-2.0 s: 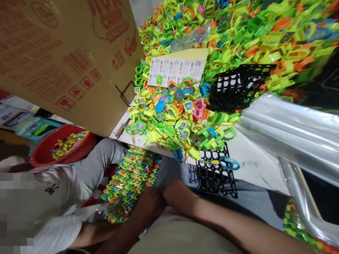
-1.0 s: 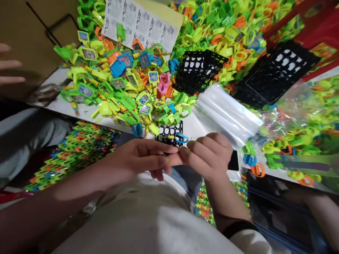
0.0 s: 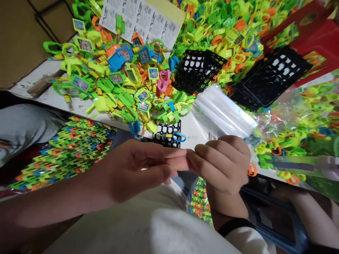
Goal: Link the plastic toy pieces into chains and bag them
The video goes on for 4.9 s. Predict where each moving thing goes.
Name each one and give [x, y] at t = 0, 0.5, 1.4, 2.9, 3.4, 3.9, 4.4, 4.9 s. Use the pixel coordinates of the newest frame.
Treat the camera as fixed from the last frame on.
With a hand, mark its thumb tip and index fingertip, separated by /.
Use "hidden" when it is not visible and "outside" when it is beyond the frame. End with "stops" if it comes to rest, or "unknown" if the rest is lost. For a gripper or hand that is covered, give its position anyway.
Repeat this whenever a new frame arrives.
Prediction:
left hand: [176, 170]/[191, 160] [175, 163]/[181, 165] [165, 167]/[175, 160] [161, 153]/[164, 149] [166, 146]/[166, 143] [156, 141]/[158, 139] [163, 139]/[164, 138] [157, 135]/[161, 138]
right hand: [189, 154]/[191, 160] [180, 160]/[188, 167] [174, 167]/[193, 162] [170, 151]/[187, 147] [168, 144]/[187, 145] [168, 143]/[187, 147] [166, 134]/[185, 144] [166, 136]/[179, 145]

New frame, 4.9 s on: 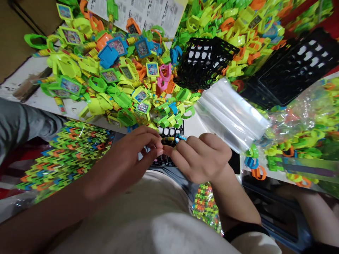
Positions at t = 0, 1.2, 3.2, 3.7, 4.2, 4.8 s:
left hand: [157, 147]/[161, 150] [154, 148]/[161, 151] [199, 183]/[230, 178] [194, 188]/[222, 188] [191, 188]/[213, 195] [197, 172]/[207, 174]
right hand: [167, 149]/[182, 160] [166, 146]/[177, 158] [174, 156]/[181, 153] [206, 166]/[193, 160] [210, 167]/[194, 166] [211, 161]/[199, 159]

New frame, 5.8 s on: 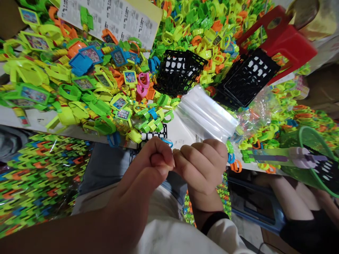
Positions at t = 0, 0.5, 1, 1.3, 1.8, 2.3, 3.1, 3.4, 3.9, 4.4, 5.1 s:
left hand: [166, 170]/[166, 168] [164, 170]/[166, 163] [163, 163]/[170, 163] [163, 162]/[170, 163] [161, 157]/[167, 154] unknown
right hand: [173, 156]/[174, 163] [168, 151]/[176, 164] [164, 156]/[174, 163] [159, 160]/[175, 165] [155, 152]/[173, 157] [164, 147]/[174, 161] [167, 145]/[175, 159] [167, 147]/[176, 160] [166, 149]/[173, 159] [163, 144]/[173, 154] [143, 169]/[160, 167]

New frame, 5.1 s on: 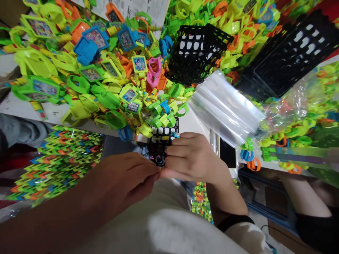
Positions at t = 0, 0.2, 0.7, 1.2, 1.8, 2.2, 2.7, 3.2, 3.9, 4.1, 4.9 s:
black perforated plastic tray: [162, 141] [162, 141] [162, 141] [162, 141] [162, 141] [168, 147] [178, 147] [167, 146] [171, 150] [169, 149] [167, 149]
blue toy watch with candy stick: [175, 135] [175, 135] [175, 135] [175, 135] [175, 135] [175, 135] [205, 122] [193, 116] [188, 116] [194, 115] [194, 115]
yellow toy watch with candy stick: [146, 130] [146, 130] [146, 130] [146, 130] [146, 130] [146, 130] [146, 130] [146, 130] [146, 130] [146, 130] [139, 177]
left hand: [156, 174]/[160, 175] [154, 177]/[158, 177] [151, 180]/[154, 186] [144, 179]/[149, 181] [141, 159]/[147, 156] [185, 119]/[189, 100] [188, 131]/[190, 108] [182, 86]/[179, 79] [186, 111]/[185, 96] [129, 116]/[128, 106] [146, 169]/[149, 155]
right hand: [156, 172]/[174, 167] [155, 177]/[171, 169] [151, 190]/[170, 172] [146, 185]/[164, 174] [153, 161]/[155, 153] [171, 143]/[170, 144] [193, 124]/[194, 122] [179, 120]/[180, 121] [178, 123]/[178, 120] [184, 132]/[182, 134] [158, 184]/[147, 182]

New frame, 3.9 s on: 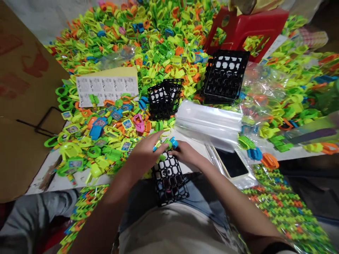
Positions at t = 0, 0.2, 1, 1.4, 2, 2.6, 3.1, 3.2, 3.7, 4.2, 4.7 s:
yellow toy watch with candy stick: [146, 168] [146, 168] [148, 214] [161, 198] [182, 174] [181, 156] [182, 158] [177, 156] [173, 157] [168, 152] [171, 154]
left hand: [164, 144]/[162, 132] [125, 164]/[125, 156] [149, 203]/[153, 189] [166, 194]/[158, 166] [171, 183]/[175, 169] [166, 158]/[163, 140] [175, 165]/[167, 139] [176, 164]/[167, 139] [175, 162]/[167, 138] [172, 154]/[168, 140] [120, 175]/[121, 164]
right hand: [171, 150]/[171, 148] [176, 157]/[177, 159] [161, 215]/[150, 215] [168, 188]/[164, 178] [173, 177]/[170, 174] [170, 158]/[168, 158] [169, 159]/[169, 161] [169, 159]/[169, 161] [170, 160]/[169, 163] [168, 158]/[169, 161] [177, 176]/[173, 180]

